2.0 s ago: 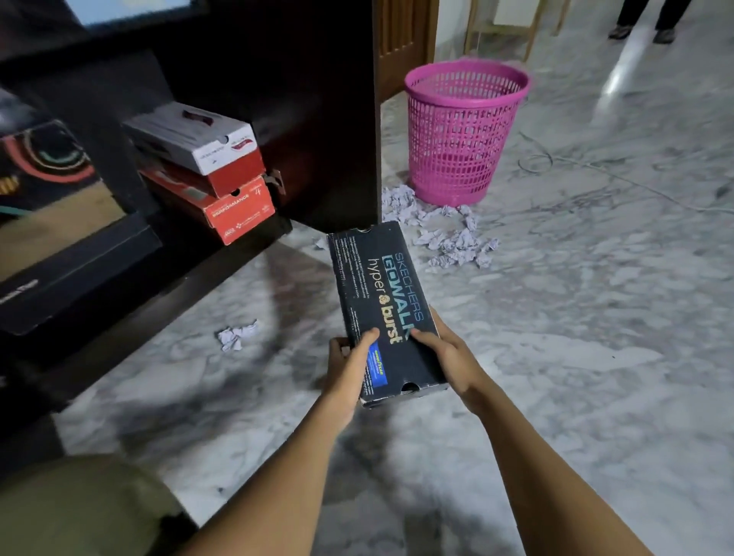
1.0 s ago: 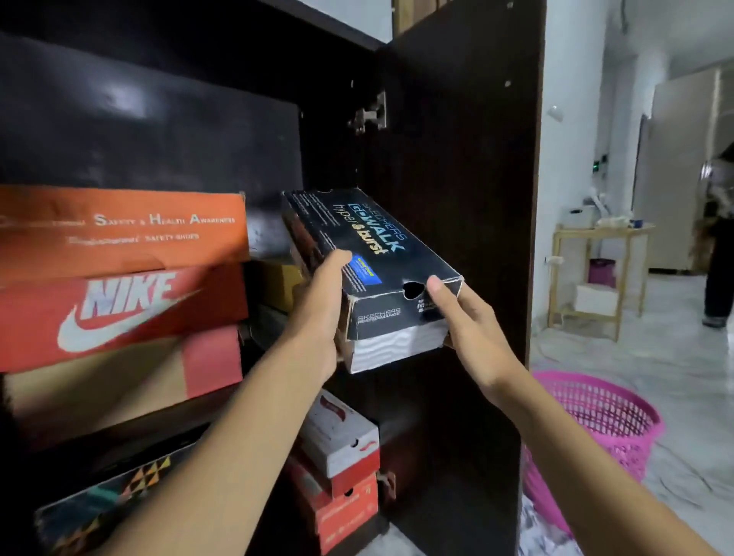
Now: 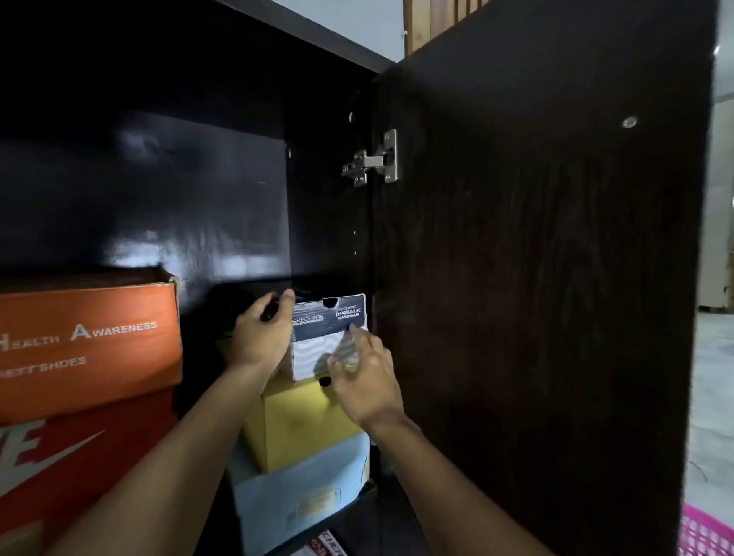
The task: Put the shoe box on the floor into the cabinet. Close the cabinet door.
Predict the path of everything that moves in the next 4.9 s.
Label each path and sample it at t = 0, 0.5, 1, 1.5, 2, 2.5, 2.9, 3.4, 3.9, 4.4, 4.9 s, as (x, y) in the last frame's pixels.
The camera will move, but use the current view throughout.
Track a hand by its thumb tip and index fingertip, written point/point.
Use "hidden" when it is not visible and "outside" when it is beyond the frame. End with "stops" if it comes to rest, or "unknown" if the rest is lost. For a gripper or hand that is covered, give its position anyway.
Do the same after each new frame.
black Skechers shoe box: (315, 332) (311, 339) (292, 413) hidden hidden hidden hidden hidden hidden hidden hidden
dark wooden cabinet door: (533, 321) (533, 321) (506, 430) (325, 426) (281, 370) (281, 363) (286, 397) stops
left hand: (293, 289)/(278, 294) (323, 310)/(321, 312) (589, 372)/(541, 289) (243, 320)/(211, 206) (143, 300)/(118, 244) (130, 306)/(121, 275) unknown
right hand: (333, 357)/(352, 321) (451, 373)/(441, 348) (654, 394)/(675, 325) (208, 489)/(242, 367) (186, 414)/(214, 308) (189, 401)/(211, 314) outside unknown

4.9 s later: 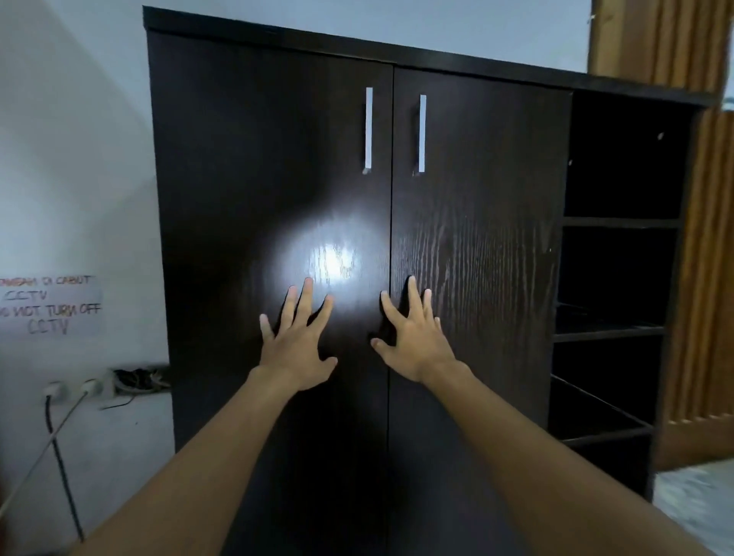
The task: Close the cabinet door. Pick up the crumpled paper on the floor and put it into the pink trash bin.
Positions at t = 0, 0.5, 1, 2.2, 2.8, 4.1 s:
left hand: (337, 356)/(330, 293) (345, 360)/(330, 292) (439, 545)/(421, 502) outside outside outside
right hand: (374, 338)/(385, 287) (379, 345)/(391, 297) outside outside outside outside

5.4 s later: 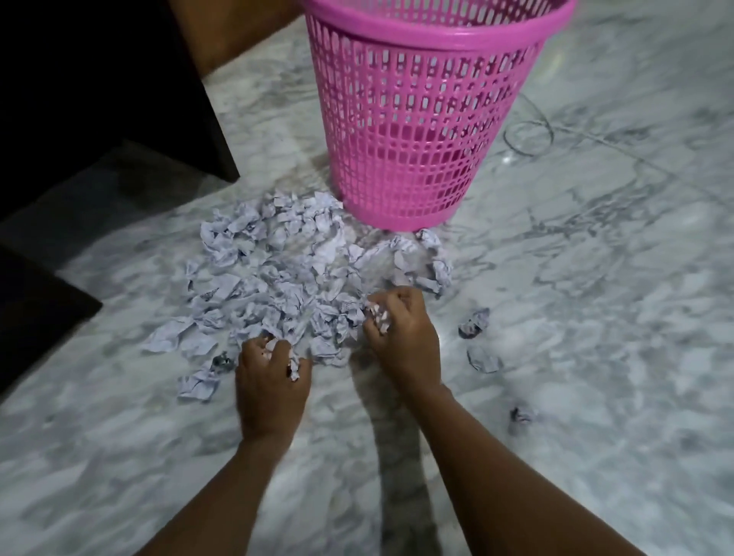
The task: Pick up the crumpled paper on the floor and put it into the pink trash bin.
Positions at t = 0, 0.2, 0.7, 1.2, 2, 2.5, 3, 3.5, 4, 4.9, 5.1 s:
handful of crumpled white paper: (280, 358) (283, 358) (293, 355) (307, 363) (303, 265) outside outside hidden hidden hidden hidden
handful of crumpled white paper: (382, 316) (367, 318) (345, 338) (348, 341) (385, 267) outside outside (458, 8) hidden hidden hidden
handful of crumpled white paper: (522, 415) (522, 415) (522, 415) (522, 415) hidden hidden hidden hidden hidden (529, 424) (537, 411)
left hand: (296, 363)/(285, 356) (301, 365)/(289, 354) (308, 361)/(301, 327) (329, 366)/(313, 340) (334, 264)/(321, 254) outside outside (379, 8)/(349, 50) (405, 45)/(375, 64) (415, 319)/(390, 269) (394, 326)/(367, 278)
right hand: (368, 321)/(372, 299) (344, 330)/(354, 289) (334, 347)/(332, 320) (340, 348)/(337, 327) (385, 278)/(384, 267) outside outside outside outside/(465, 60) (495, 425)/(518, 414) (522, 416)/(518, 407)

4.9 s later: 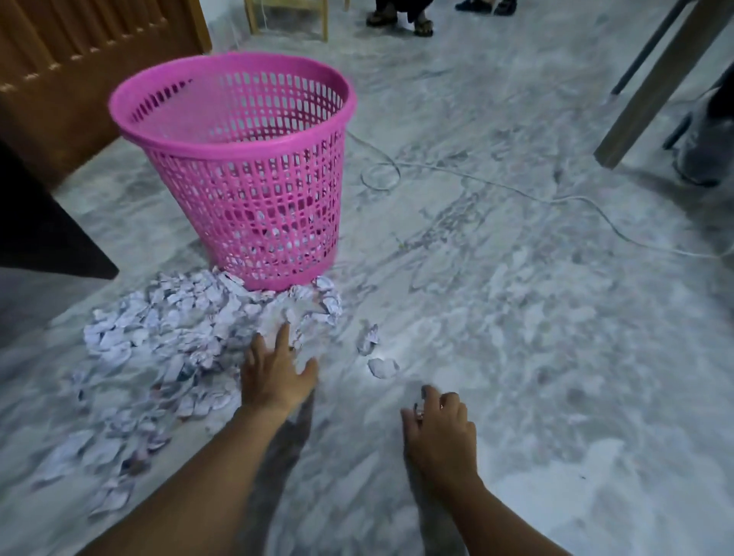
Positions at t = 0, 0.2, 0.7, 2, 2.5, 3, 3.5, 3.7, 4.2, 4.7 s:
handful of crumpled white paper: hidden hidden (234, 381) (287, 324) (287, 341) (288, 343) (288, 344) (286, 350) (240, 329) (242, 347)
handful of crumpled white paper: (422, 408) (425, 395) (384, 368) (329, 302) (330, 307) (313, 286) (286, 286) (278, 297) (280, 300) (266, 304)
left hand: (313, 354)/(282, 318) (298, 366)/(264, 332) (261, 379)/(234, 363) (304, 326)/(299, 311) (305, 333)/(293, 346) (311, 340)/(298, 344) (300, 347)/(301, 346) (298, 347)/(296, 347) (258, 338)/(249, 317) (267, 345)/(247, 329)
right hand: (405, 420)/(421, 404) (422, 404)/(419, 398) (387, 384)/(382, 378) (330, 299)/(333, 283) (330, 320)/(330, 313) (310, 288)/(318, 273) (289, 295)/(284, 276) (277, 305)/(270, 285) (278, 310)/(277, 298) (270, 319)/(250, 287)

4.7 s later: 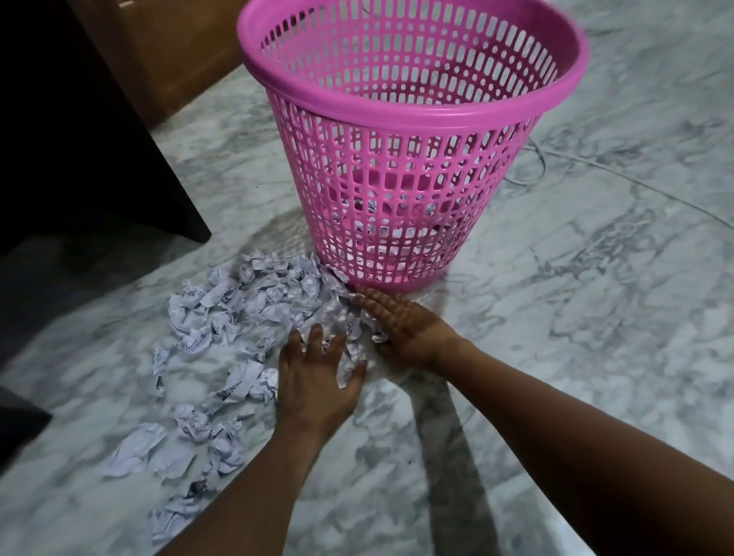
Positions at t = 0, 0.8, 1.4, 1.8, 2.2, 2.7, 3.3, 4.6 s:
handful of crumpled white paper: (330, 359) (322, 349) (303, 294) (201, 84) outside (361, 114) hidden hidden
handful of crumpled white paper: (374, 322) (375, 329) (374, 300) (342, 162) outside (436, 30) hidden hidden
left hand: (360, 366)/(338, 337) (338, 354)/(330, 352) (330, 298)/(318, 286) (240, 75)/(210, 98) outside (384, 34)/(376, 36) (268, 148)/(245, 101) (237, 441)/(195, 406)
right hand: (370, 335)/(352, 291) (365, 331)/(368, 319) (364, 309)/(364, 290) (328, 182)/(323, 160) outside (432, 53)/(433, 27) (323, 167)/(315, 137) (221, 384)/(227, 353)

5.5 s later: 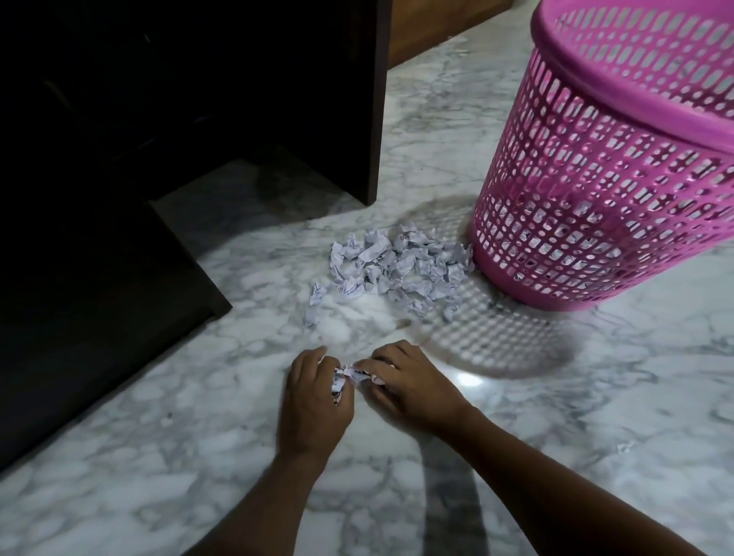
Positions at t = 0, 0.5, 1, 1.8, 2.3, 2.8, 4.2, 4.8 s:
handful of crumpled white paper: (335, 381) (318, 305) (327, 308) (354, 310) (358, 308) (359, 310) outside (612, 123)
handful of crumpled white paper: (372, 375) (409, 283) (409, 295) (420, 284) (441, 306) (425, 315) outside (726, 120)
left hand: (340, 379)/(335, 374) (324, 302)/(316, 310) (341, 311)/(334, 286) (361, 305)/(355, 305) (369, 298)/(356, 279) (368, 302)/(359, 306) outside (707, 53)/(653, 27)
right hand: (363, 378)/(357, 363) (396, 290)/(395, 270) (386, 305)/(391, 282) (408, 289)/(405, 276) (428, 315)/(437, 304) (401, 331)/(418, 308) outside (726, 98)/outside

